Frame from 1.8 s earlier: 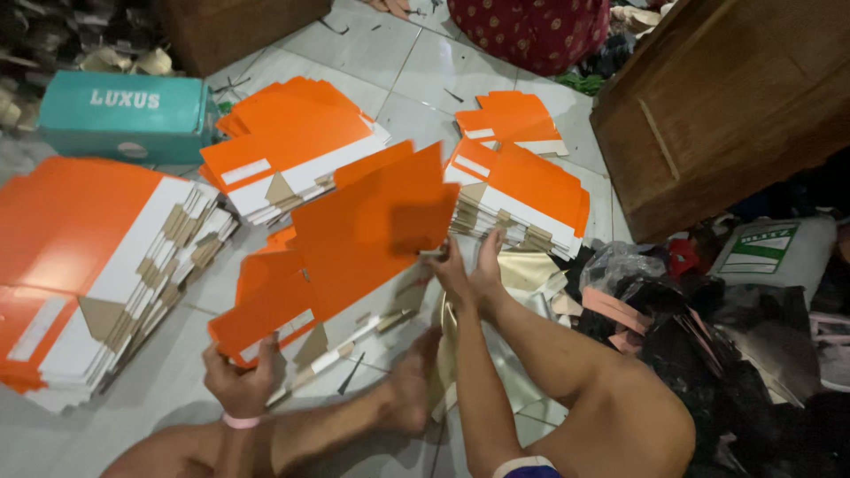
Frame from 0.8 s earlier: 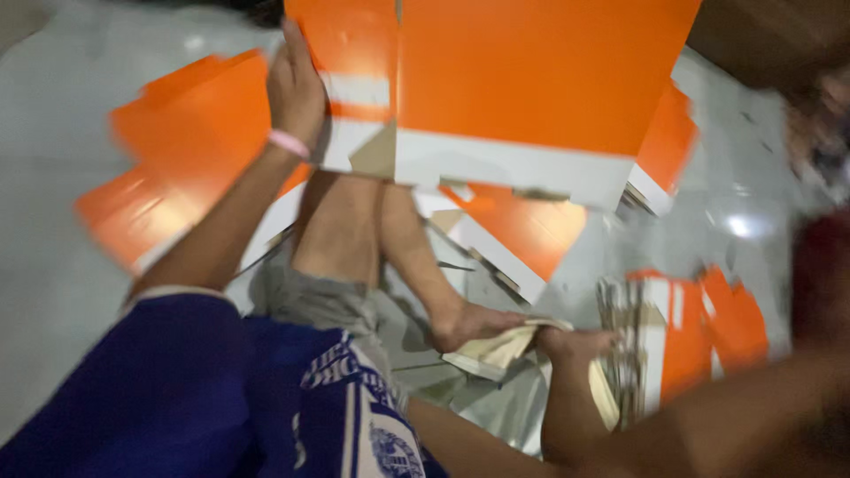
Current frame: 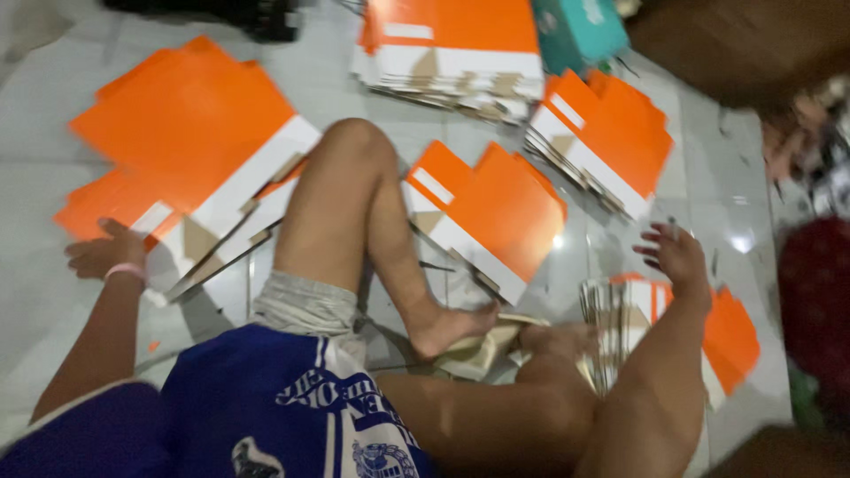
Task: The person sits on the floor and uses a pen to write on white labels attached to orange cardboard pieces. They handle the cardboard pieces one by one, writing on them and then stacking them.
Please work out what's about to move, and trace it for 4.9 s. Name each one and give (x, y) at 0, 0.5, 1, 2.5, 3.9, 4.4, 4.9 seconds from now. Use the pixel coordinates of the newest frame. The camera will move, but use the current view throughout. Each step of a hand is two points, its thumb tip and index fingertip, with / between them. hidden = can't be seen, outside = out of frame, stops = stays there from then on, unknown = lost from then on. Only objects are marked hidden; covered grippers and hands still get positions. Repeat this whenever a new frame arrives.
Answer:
silver pen: (672, 228) (675, 274) (673, 277) hidden (567, 308) (570, 317) (544, 302)
orange and white flat cardboard piece: (193, 153) (199, 126) (197, 126) (249, 157) (280, 134) (280, 134) hidden
bundle of orange and white cardboard pieces: (485, 219) (485, 219) (485, 219) (485, 219) (546, 218) (543, 224) (541, 212)
left hand: (91, 202)/(64, 238) (277, 230)/(279, 167) (268, 223)/(259, 156) (206, 148)/(173, 148) (495, 181)/(500, 172) (492, 185)/(490, 178) (477, 180)/(480, 159)
right hand: (663, 231)/(651, 226) (671, 272)/(666, 273) (664, 273)/(659, 276) (580, 226)/(579, 226) (562, 295)/(570, 310) (562, 307)/(584, 322) (541, 301)/(554, 310)

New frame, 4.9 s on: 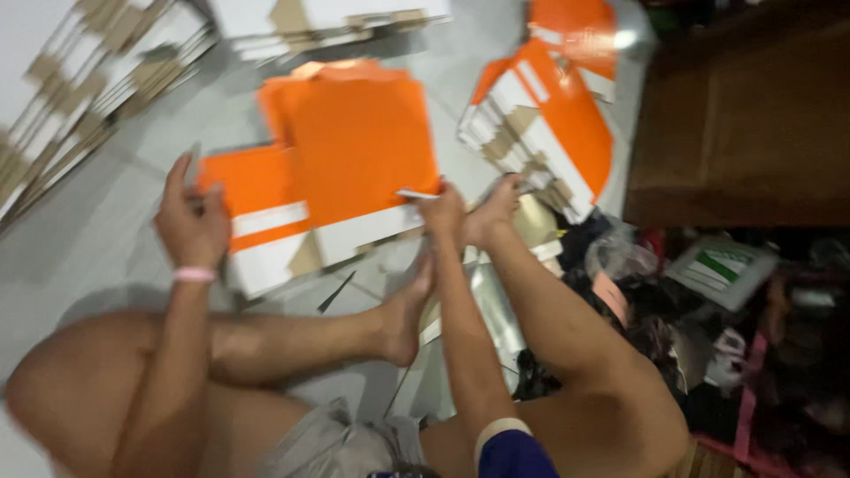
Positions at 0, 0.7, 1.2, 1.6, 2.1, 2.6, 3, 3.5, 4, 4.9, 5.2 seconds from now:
silver pen: (418, 195) (396, 212) (429, 218) (428, 218) (427, 218) (426, 219) (397, 214) (403, 213) (406, 213) (399, 209) (400, 209)
bundle of orange and white cardboard pieces: (332, 173) (298, 189) (332, 170) (337, 185) (349, 199) (312, 174) (294, 191) (300, 192) (300, 191) (293, 189) (292, 186)
left hand: (225, 193)/(191, 167) (195, 180)/(158, 166) (191, 197)/(161, 189) (223, 237)/(187, 208) (229, 225)/(217, 217) (187, 193)/(180, 196) (199, 185)/(168, 214) (158, 177)/(174, 206) (158, 178)/(178, 189) (147, 168)/(167, 188) (145, 176)/(162, 189)
right hand: (416, 200)/(432, 190) (386, 202)/(419, 194) (429, 197)/(440, 192) (430, 213)/(426, 212) (547, 171)/(520, 176) (429, 193)/(433, 187) (404, 195)/(423, 187) (409, 193)/(420, 190) (411, 192)/(424, 185) (404, 190)/(416, 186) (403, 189)/(417, 185)

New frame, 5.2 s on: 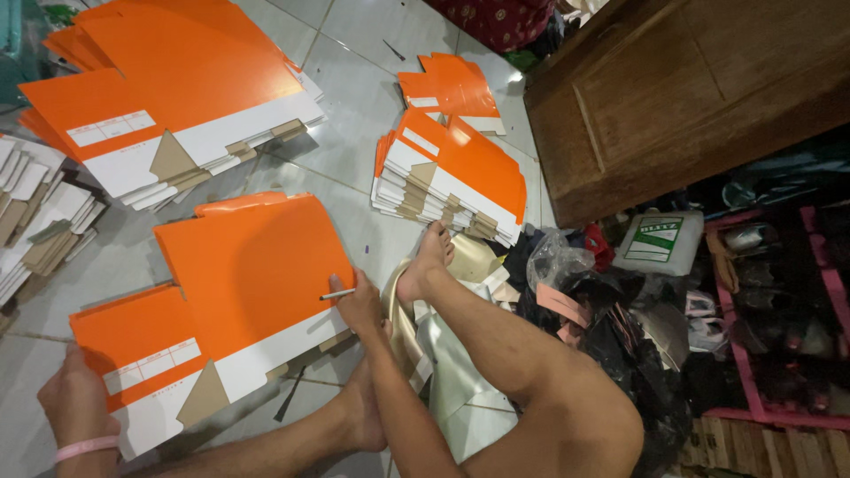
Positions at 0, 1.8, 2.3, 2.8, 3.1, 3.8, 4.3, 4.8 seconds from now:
silver pen: (337, 295) (340, 300) (348, 280) (348, 284) (346, 282) (358, 286) (360, 269) (363, 263)
bundle of orange and white cardboard pieces: (232, 308) (234, 316) (233, 304) (235, 311) (232, 311) (247, 319) (246, 300) (253, 300)
left hand: (75, 351)/(98, 356) (83, 361)/(90, 368) (339, 281)/(345, 271) (338, 276)/(344, 270) (338, 279)/(343, 273) (352, 283)/(357, 268) (395, 322)/(411, 330) (161, 344)/(147, 316)
right hand: (333, 276)/(349, 267) (439, 232)/(438, 238) (445, 216)/(448, 224) (441, 221)/(441, 228) (442, 222)/(446, 234) (448, 220)/(454, 229) (448, 219)/(453, 229) (445, 210)/(443, 226)

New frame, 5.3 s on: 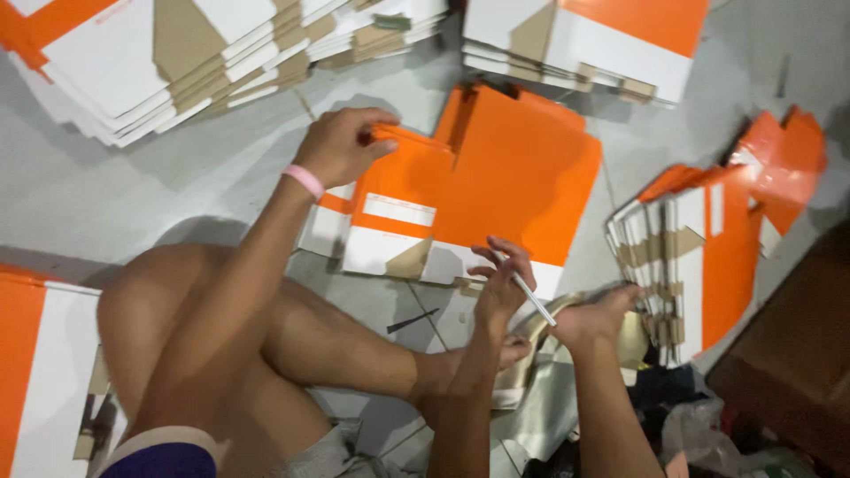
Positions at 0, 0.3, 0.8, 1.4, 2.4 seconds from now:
silver pen: (529, 293) (481, 253) (464, 252) (458, 252) (454, 251)
bundle of orange and white cardboard pieces: (478, 199) (485, 185) (484, 176) (476, 171) (473, 175)
right hand: (519, 261)/(501, 244) (443, 216)/(453, 214) (428, 218)/(440, 220) (426, 211)/(429, 223) (419, 212)/(423, 225)

